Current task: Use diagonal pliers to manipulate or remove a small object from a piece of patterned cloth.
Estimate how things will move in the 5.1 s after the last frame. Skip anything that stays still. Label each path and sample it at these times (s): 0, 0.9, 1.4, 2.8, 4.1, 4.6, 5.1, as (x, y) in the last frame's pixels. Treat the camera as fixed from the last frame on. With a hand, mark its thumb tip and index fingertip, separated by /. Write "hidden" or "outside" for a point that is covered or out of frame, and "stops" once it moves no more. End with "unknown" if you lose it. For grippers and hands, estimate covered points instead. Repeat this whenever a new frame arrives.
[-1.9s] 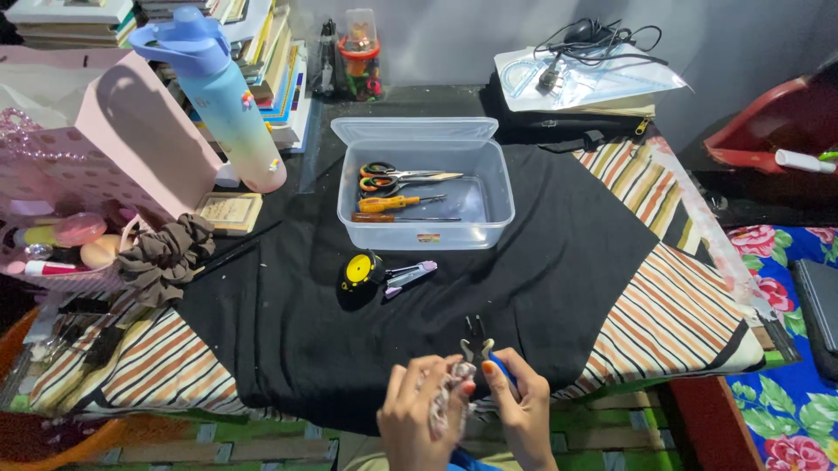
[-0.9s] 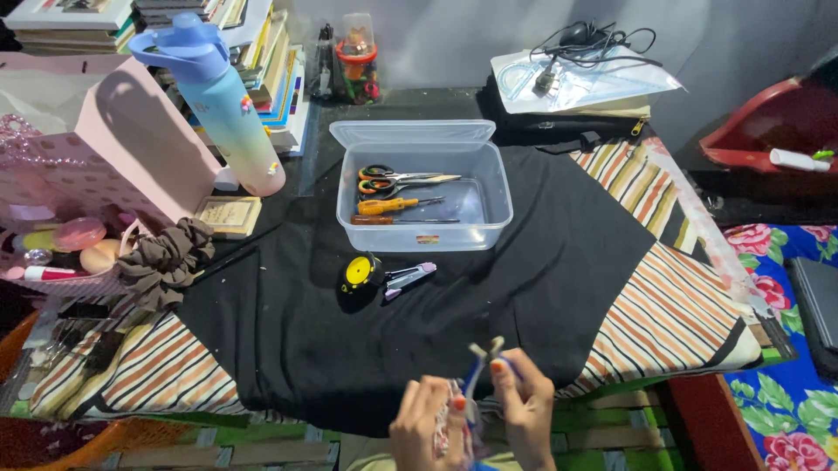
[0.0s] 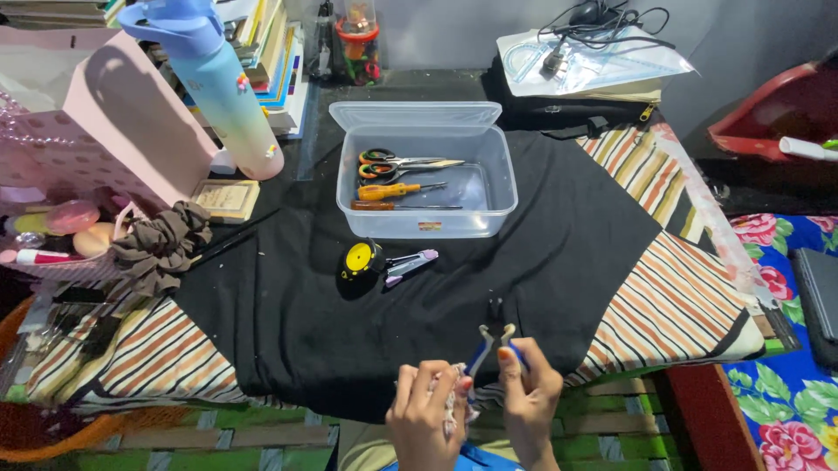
blue-handled diagonal pliers: (496, 343) (507, 348) (510, 336) (475, 377) (486, 362) (499, 353) (490, 365)
pink and white patterned cloth: (452, 400) (466, 413) (464, 424) (400, 360) (447, 397) (454, 398) (447, 387)
left hand: (465, 381)/(456, 379) (456, 384)/(459, 383) (474, 392)/(458, 403) (401, 358)/(380, 314) (470, 395)/(459, 366) (490, 426)/(450, 340) (472, 393)/(457, 361)
right hand: (504, 350)/(499, 362) (519, 355)/(512, 371) (529, 341)/(517, 360) (503, 388)/(477, 397) (500, 377)/(490, 382) (514, 364)/(502, 369) (502, 378)/(493, 382)

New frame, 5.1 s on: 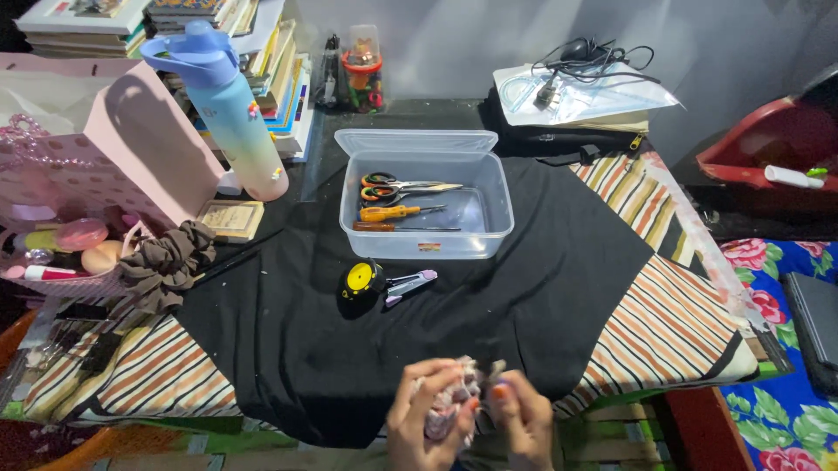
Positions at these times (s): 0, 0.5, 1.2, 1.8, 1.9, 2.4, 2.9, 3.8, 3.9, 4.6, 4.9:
blue-handled diagonal pliers: (490, 378) (470, 386) (494, 362) (467, 387) (486, 374) (504, 361) (517, 363) (479, 374) (463, 384) (504, 369) (501, 368)
pink and white patterned cloth: (448, 399) (433, 411) (446, 418) (432, 411) (450, 417) (458, 424) (458, 427) (444, 421) (432, 413) (456, 432) (461, 436)
left hand: (472, 405)/(457, 373) (452, 410)/(440, 382) (473, 433)/(457, 406) (455, 410)/(438, 389) (475, 425)/(460, 405) (483, 439)/(473, 416) (481, 438)/(473, 420) (469, 431)/(458, 413) (452, 411)/(438, 394) (457, 408)/(463, 398) (471, 421)/(470, 401)
right hand: (502, 392)/(493, 395) (490, 401)/(483, 413) (514, 367)/(508, 389) (482, 396)/(476, 409) (510, 383)/(496, 387) (527, 365)/(516, 386) (537, 367)/(526, 383) (501, 379)/(495, 404) (477, 397)/(476, 416) (521, 381)/(513, 399) (526, 375)/(516, 396)

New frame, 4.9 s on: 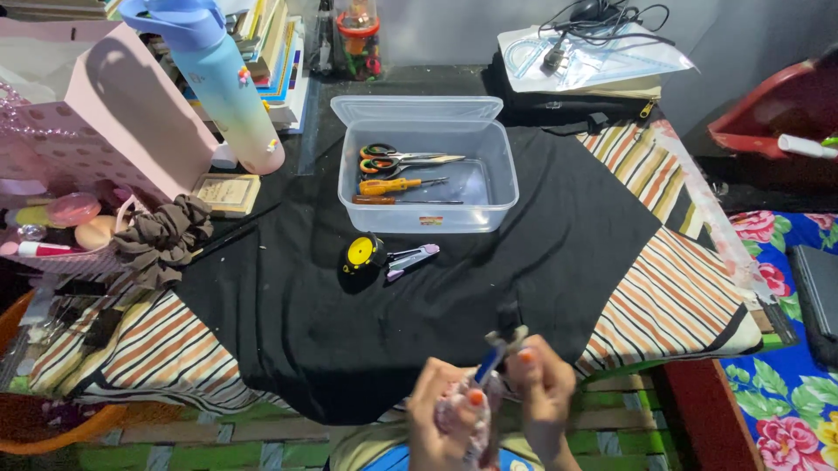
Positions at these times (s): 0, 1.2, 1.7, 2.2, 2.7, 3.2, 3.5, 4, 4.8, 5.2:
blue-handled diagonal pliers: (504, 347) (491, 361) (524, 344) (520, 354) (501, 369) (485, 379) (520, 355) (512, 360) (519, 352) (519, 353)
pink and white patterned cloth: (463, 415) (467, 412) (482, 414) (477, 413) (463, 410) (455, 407) (472, 417) (468, 416) (477, 420) (477, 422)
left hand: (474, 400)/(473, 380) (465, 382)/(468, 371) (493, 393)/(484, 371) (485, 393)/(475, 373) (474, 383)/(465, 368) (468, 378)/(456, 370) (480, 391)/(469, 378) (475, 385)/(465, 378) (485, 393)/(475, 385) (487, 396)/(477, 387)
right hand: (529, 354)/(519, 375) (513, 370)/(505, 378) (545, 349)/(532, 369) (540, 366)/(527, 381) (517, 388)/(515, 377) (494, 399)/(485, 396) (544, 369)/(528, 383) (532, 373)/(514, 384) (541, 364)/(527, 377) (541, 365)/(529, 384)

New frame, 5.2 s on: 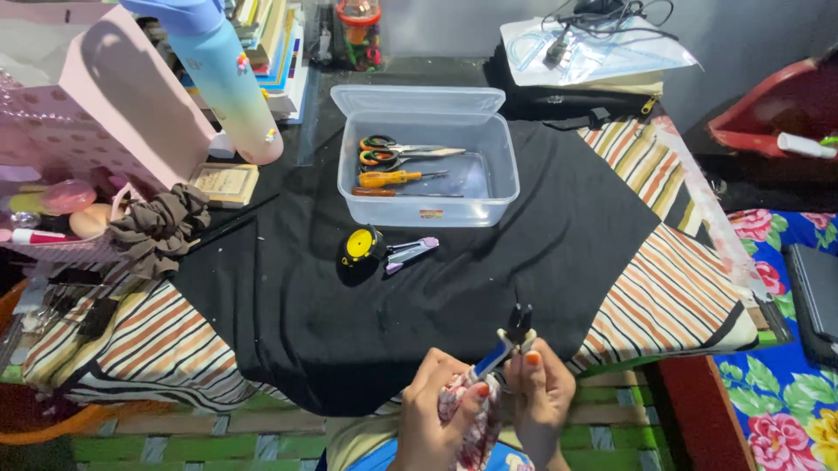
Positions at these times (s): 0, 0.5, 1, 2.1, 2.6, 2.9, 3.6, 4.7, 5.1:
blue-handled diagonal pliers: (513, 345) (515, 346) (465, 373) (501, 355) (462, 369) (494, 349) (444, 364) (462, 346) (459, 343)
pink and white patterned cloth: (473, 413) (463, 410) (435, 404) (459, 408) (437, 399) (455, 406) (439, 404) (438, 397) (438, 395)
left hand: (482, 388)/(472, 379) (464, 384)/(455, 381) (450, 367)/(437, 369) (473, 380)/(459, 378) (456, 355)/(442, 359) (474, 370)/(457, 371) (437, 368)/(431, 381) (449, 357)/(431, 362) (452, 352)/(435, 354)
right hand: (536, 357)/(523, 376) (536, 367)/(518, 387) (472, 389)/(469, 401) (522, 368)/(507, 382) (467, 385)/(464, 397) (513, 363)/(503, 382) (460, 372)/(455, 388) (476, 355)/(474, 377) (470, 347)/(467, 366)

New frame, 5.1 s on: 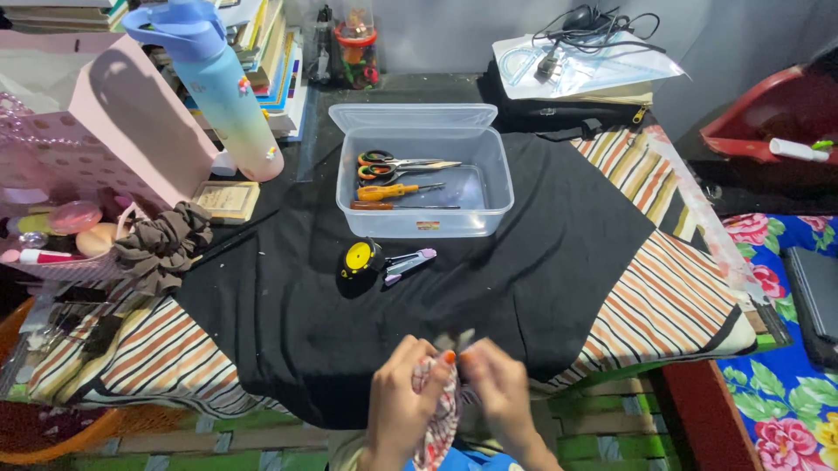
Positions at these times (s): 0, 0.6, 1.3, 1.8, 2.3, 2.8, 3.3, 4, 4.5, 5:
blue-handled diagonal pliers: (458, 351) (463, 350) (470, 375) (457, 379) (488, 352) (494, 347) (470, 360) (485, 343) (512, 330) (479, 364)
pink and white patterned cloth: (437, 403) (453, 402) (452, 405) (444, 409) (458, 414) (461, 417) (444, 407) (467, 412) (467, 408) (455, 416)
left hand: (450, 359)/(434, 362) (465, 361)/(439, 360) (457, 367)/(448, 373) (447, 384)/(436, 384) (460, 389)/(451, 386) (454, 386)/(451, 396) (447, 364)/(437, 374) (475, 375)/(464, 375) (474, 372)/(467, 376) (460, 382)/(457, 385)
right hand: (469, 355)/(467, 374) (478, 358)/(470, 371) (480, 388)/(474, 388) (473, 390)/(469, 400) (515, 364)/(501, 379) (517, 356)/(506, 376) (486, 371)/(478, 386) (501, 340)/(492, 360) (529, 338)/(517, 360) (490, 377)/(489, 396)

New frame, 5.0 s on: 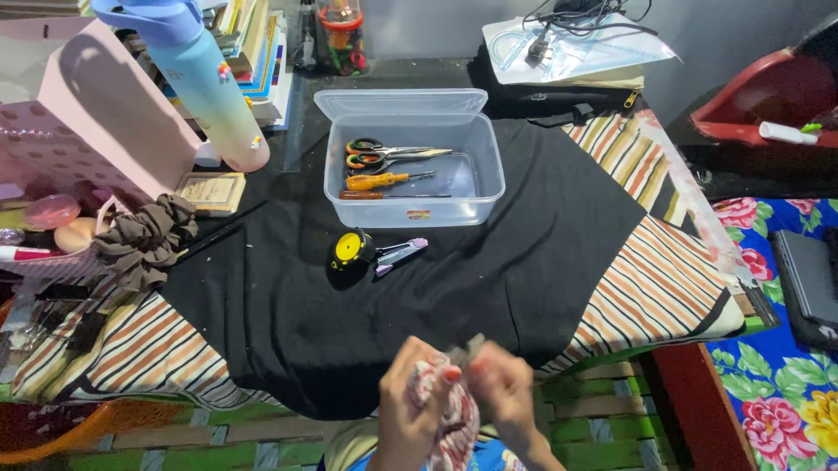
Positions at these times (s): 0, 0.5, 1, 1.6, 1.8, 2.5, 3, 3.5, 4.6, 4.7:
blue-handled diagonal pliers: (469, 353) (519, 313) (461, 362) (475, 345) (459, 341) (439, 340) (457, 330) (462, 347) (474, 318) (455, 345)
pink and white patterned cloth: (444, 406) (424, 395) (435, 395) (440, 401) (430, 400) (435, 401) (439, 399) (447, 411) (445, 388) (423, 381)
left hand: (448, 372)/(445, 375) (425, 373)/(424, 361) (448, 357)/(440, 349) (454, 377)/(448, 371) (440, 373)/(436, 371) (432, 369)/(426, 361) (444, 369)/(437, 363) (455, 377)/(451, 373) (467, 360)/(448, 350) (432, 345)/(428, 339)
right hand: (480, 366)/(479, 385) (542, 316)/(531, 341) (472, 371)/(474, 392) (500, 362)/(486, 368) (488, 348)/(481, 339) (471, 367)/(464, 375) (491, 339)/(490, 335) (494, 367)/(481, 381) (501, 340)/(493, 348) (472, 364)/(472, 369)

